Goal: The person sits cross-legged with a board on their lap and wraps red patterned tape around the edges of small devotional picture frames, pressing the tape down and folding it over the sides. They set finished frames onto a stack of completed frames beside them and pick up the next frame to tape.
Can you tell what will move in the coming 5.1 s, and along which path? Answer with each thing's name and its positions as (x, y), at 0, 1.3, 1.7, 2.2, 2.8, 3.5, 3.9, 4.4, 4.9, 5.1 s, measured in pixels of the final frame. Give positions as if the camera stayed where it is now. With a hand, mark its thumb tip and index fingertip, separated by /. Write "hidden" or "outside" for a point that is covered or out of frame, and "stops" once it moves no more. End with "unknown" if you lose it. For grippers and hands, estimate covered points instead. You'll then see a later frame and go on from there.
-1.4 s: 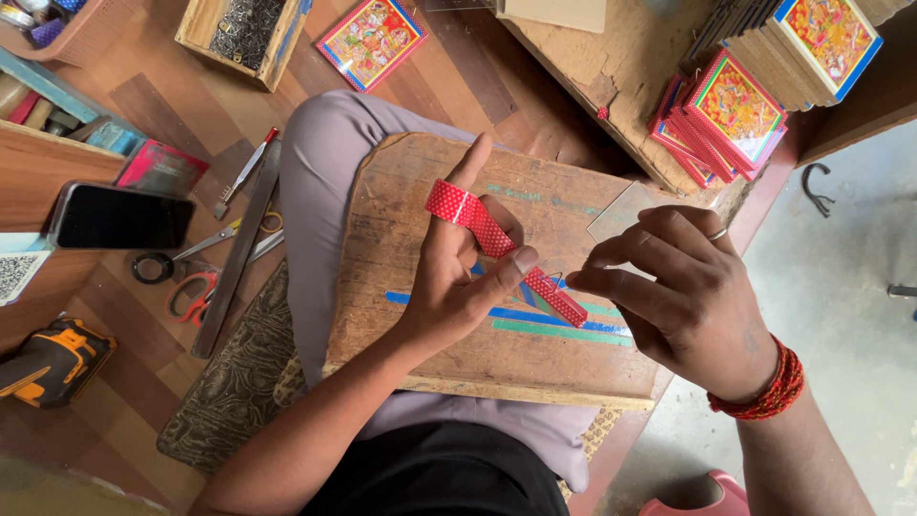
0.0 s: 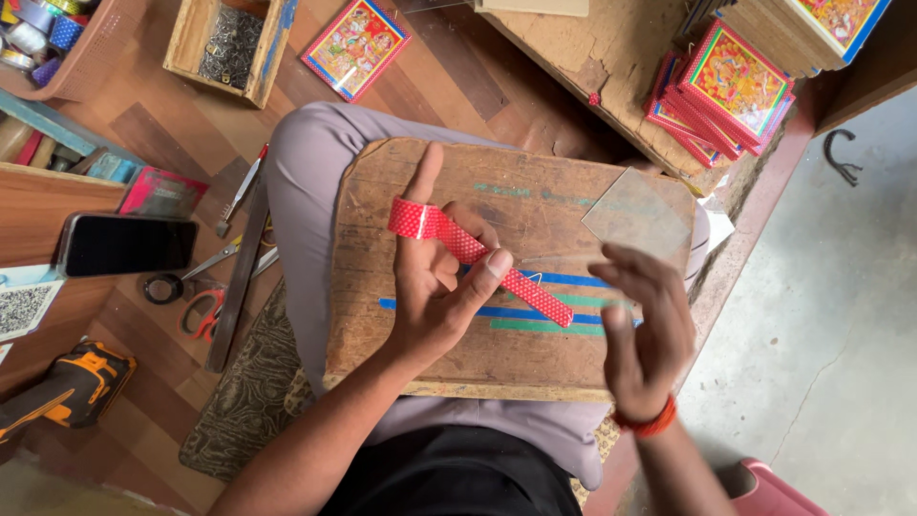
red dotted tape roll: (413, 219) (386, 241) (401, 238) (405, 275) (413, 267) (418, 273) (420, 261) (405, 254) (412, 253) (411, 260)
green-bordered devotional picture frame: (524, 288) (500, 295) (501, 280) (510, 294) (524, 297) (526, 301) (531, 296) (508, 282) (511, 292) (509, 294)
left hand: (500, 257)/(431, 154) (471, 269)/(394, 168) (490, 261)/(412, 168) (490, 292)/(414, 207) (503, 296)/(427, 198) (505, 302)/(430, 203) (507, 294)/(431, 195) (488, 284)/(421, 187) (498, 298)/(427, 191) (496, 304)/(420, 190)
right hand: (587, 300)/(590, 275) (516, 331)/(523, 302) (519, 294)/(524, 286) (512, 327)/(530, 307) (528, 330)/(547, 304) (536, 337)/(546, 314) (526, 321)/(546, 287) (509, 315)/(508, 300) (517, 312)/(517, 292) (513, 312)/(519, 293)

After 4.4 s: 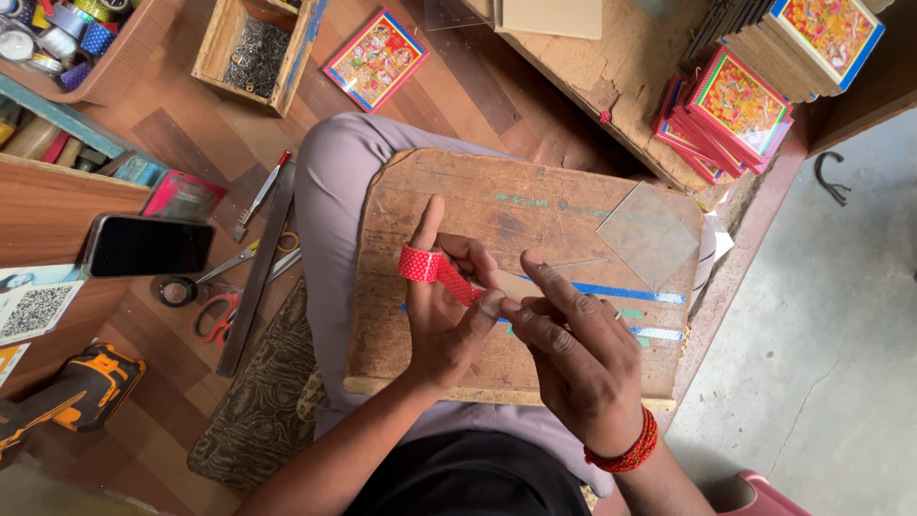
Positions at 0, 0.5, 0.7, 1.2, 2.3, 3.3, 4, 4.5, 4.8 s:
red dotted tape roll: (418, 264) (426, 262) (423, 270) (427, 269) (429, 183) (440, 186) (446, 197) (435, 194) (396, 185)
green-bordered devotional picture frame: (519, 292) (521, 301) (518, 304) (513, 301) (540, 260) (523, 276) (526, 284) (529, 268) (512, 214)
left hand: (499, 294)/(434, 199) (510, 307)/(441, 203) (506, 313)/(432, 202) (510, 310)/(430, 202) (472, 187)/(436, 137) (498, 206)/(452, 131) (507, 217)/(451, 135) (507, 239)/(435, 129) (486, 197)/(397, 116)
right hand: (519, 324)/(519, 309) (526, 321)/(527, 302) (523, 321)/(529, 302) (525, 327)/(498, 280) (584, 277)/(598, 264) (589, 298)/(578, 280) (546, 282)/(540, 233) (533, 242)/(536, 247) (511, 211)/(519, 209)

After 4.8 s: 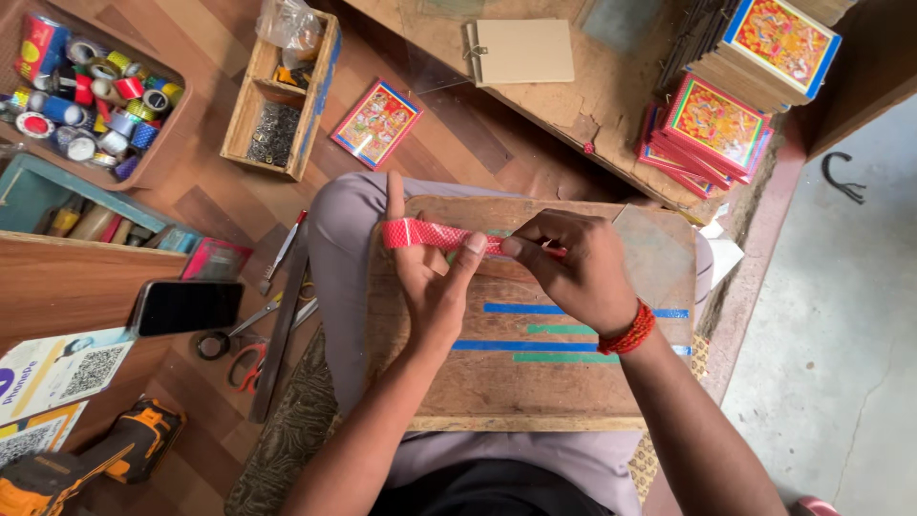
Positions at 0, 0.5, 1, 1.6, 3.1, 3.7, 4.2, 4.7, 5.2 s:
red dotted tape roll: (400, 234) (397, 246) (404, 243) (406, 265) (467, 219) (468, 230) (506, 277) (507, 288) (445, 233)
green-bordered devotional picture frame: (509, 249) (534, 283) (516, 273) (481, 282) (522, 310) (542, 310) (539, 369) (526, 386) (546, 282)
left hand: (482, 236)/(396, 173) (461, 238)/(398, 190) (468, 241)/(407, 197) (467, 275)/(405, 211) (485, 221)/(483, 166) (528, 256)/(483, 177) (559, 314)/(534, 231) (555, 322)/(532, 243) (523, 279)/(444, 171)
right hand: (507, 247)/(515, 244) (486, 292)/(480, 243) (521, 306)/(530, 254) (472, 287)/(457, 258) (519, 332)/(528, 318) (540, 333)/(550, 321) (606, 345)/(581, 340) (574, 382)/(560, 324) (538, 297)/(584, 232)

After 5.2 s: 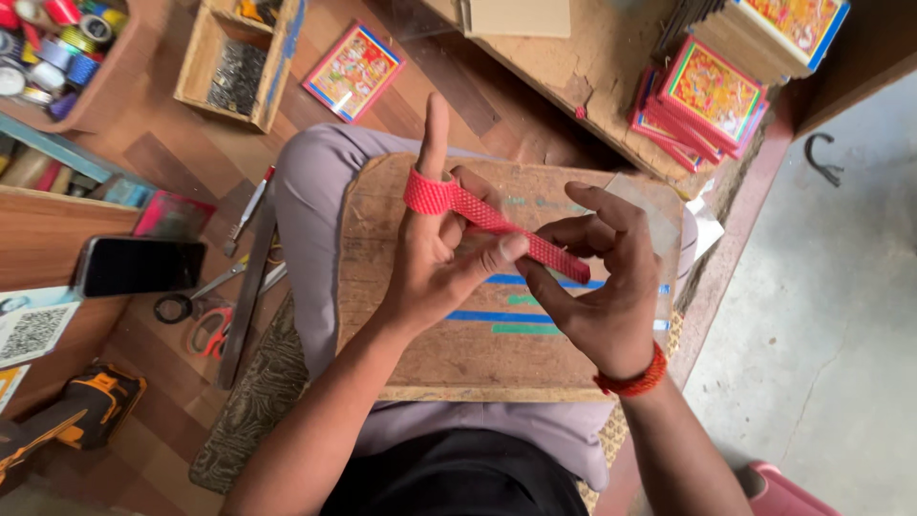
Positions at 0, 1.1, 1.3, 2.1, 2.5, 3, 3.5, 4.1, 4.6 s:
red dotted tape roll: (428, 193) (427, 201) (409, 213) (415, 208) (419, 205) (419, 206) (408, 235) (440, 232) (449, 233)
green-bordered devotional picture frame: (533, 251) (520, 273) (511, 290) (478, 287) (491, 286) (488, 286) (514, 277) (519, 264) (553, 282)
left hand: (510, 246)/(429, 125) (503, 238)/(454, 144) (514, 282)/(440, 148) (543, 281)/(454, 133) (543, 278)/(450, 138) (547, 276)/(453, 134) (544, 261)/(427, 169) (505, 263)/(434, 173) (494, 274)/(413, 174)
right hand: (523, 266)/(576, 199) (553, 306)/(547, 285) (566, 291)/(556, 276) (554, 242)/(523, 229) (550, 258)/(529, 245) (550, 241)/(536, 230) (582, 235)/(573, 225) (515, 280)/(498, 240) (557, 314)/(566, 288)

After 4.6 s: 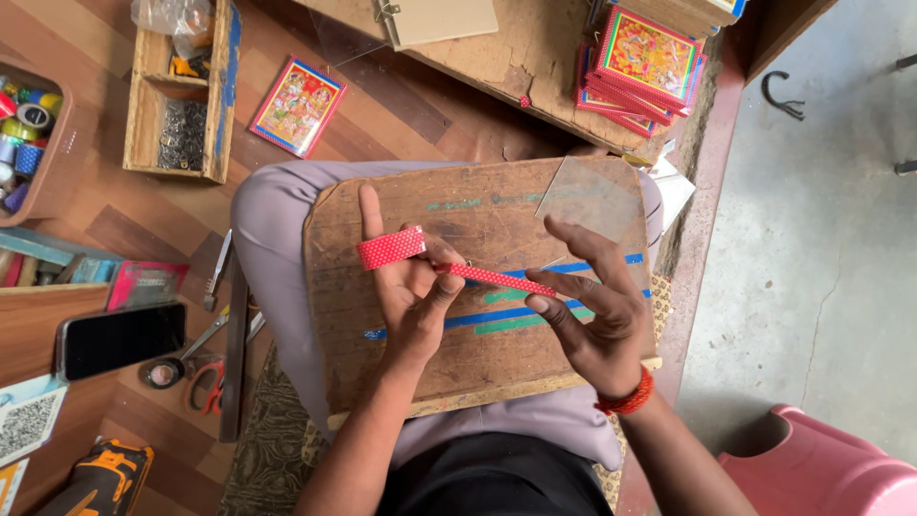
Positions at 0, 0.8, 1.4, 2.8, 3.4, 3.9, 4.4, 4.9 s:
red dotted tape roll: (378, 252) (297, 200) (345, 259) (337, 257) stops
green-bordered devotional picture frame: (494, 280) (417, 291) (650, 95) (639, 60) stops
blue-bordered devotional picture frame: (725, 4) (725, 4) (725, 4) (579, 172) (423, 249) stops
clear glass pane: (348, 33) (348, 33) (348, 33) (333, 72) (374, 197) (435, 303) (454, 303) (446, 333)
left hand: (456, 278)/(365, 195) (347, 253)/(360, 153) (387, 303)/(356, 251) (353, 91)/(334, 54) (373, 190)/(373, 174) (342, 225)/(431, 177) (405, 258)/(481, 232) (405, 276)/(444, 286)
right hand: (530, 304)/(533, 277) (489, 319)/(486, 295) (711, 74)/(683, 81) (654, 209)/(653, 195) (509, 284)/(554, 212) (469, 311)/(456, 297) (376, 307)/(399, 192) (388, 336)/(378, 195)

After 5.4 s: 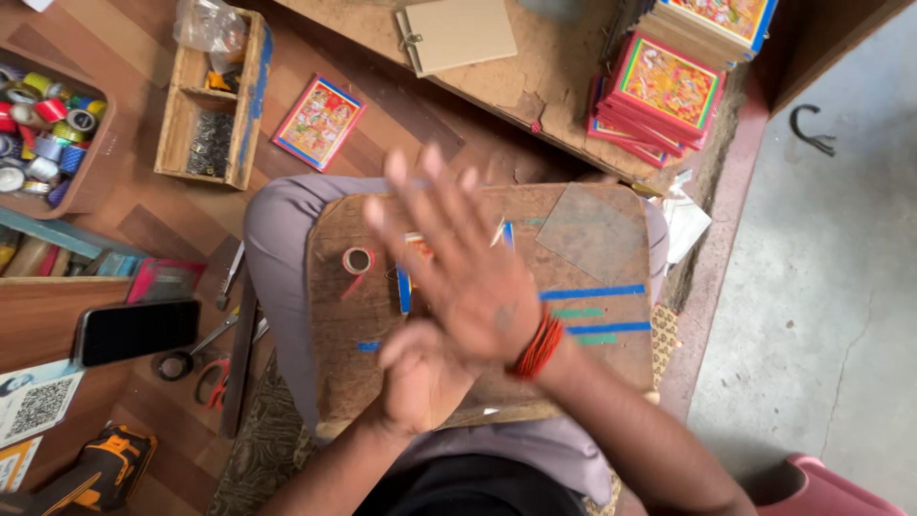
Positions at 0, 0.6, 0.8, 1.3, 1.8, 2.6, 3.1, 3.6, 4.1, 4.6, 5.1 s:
red dotted tape roll: (357, 261) (357, 261) (357, 261) (357, 261) (357, 261) (357, 261) (357, 261) (357, 261) (357, 261) (427, 346) (446, 363)
blue-bordered devotional picture frame: (427, 264) (427, 264) (427, 264) (438, 266) (446, 277) (464, 279) (472, 276) (472, 278) (466, 273) stops
clear glass pane: (461, 358) (471, 367) (458, 333) (452, 273) (448, 279) (464, 281) (472, 278) (471, 280) (466, 273) stops
left hand: (414, 318)/(475, 296) (429, 322)/(485, 308) (398, 305)/(464, 301) (533, 316)/(523, 231) (410, 336)/(397, 302) (403, 320)/(400, 309) (401, 308)/(402, 299) (403, 306)/(400, 301) (314, 294)/(306, 282) (445, 364)/(437, 334) (453, 372)/(423, 343)
right hand: (388, 354)/(392, 212) (408, 319)/(448, 159) (381, 445)/(403, 291) (527, 353)/(533, 319) (508, 328)/(512, 305) (509, 340)/(515, 327) (510, 348)/(518, 335) (507, 351)/(517, 341) (520, 372)/(522, 354) (511, 370)/(525, 373) (490, 385)/(499, 388)

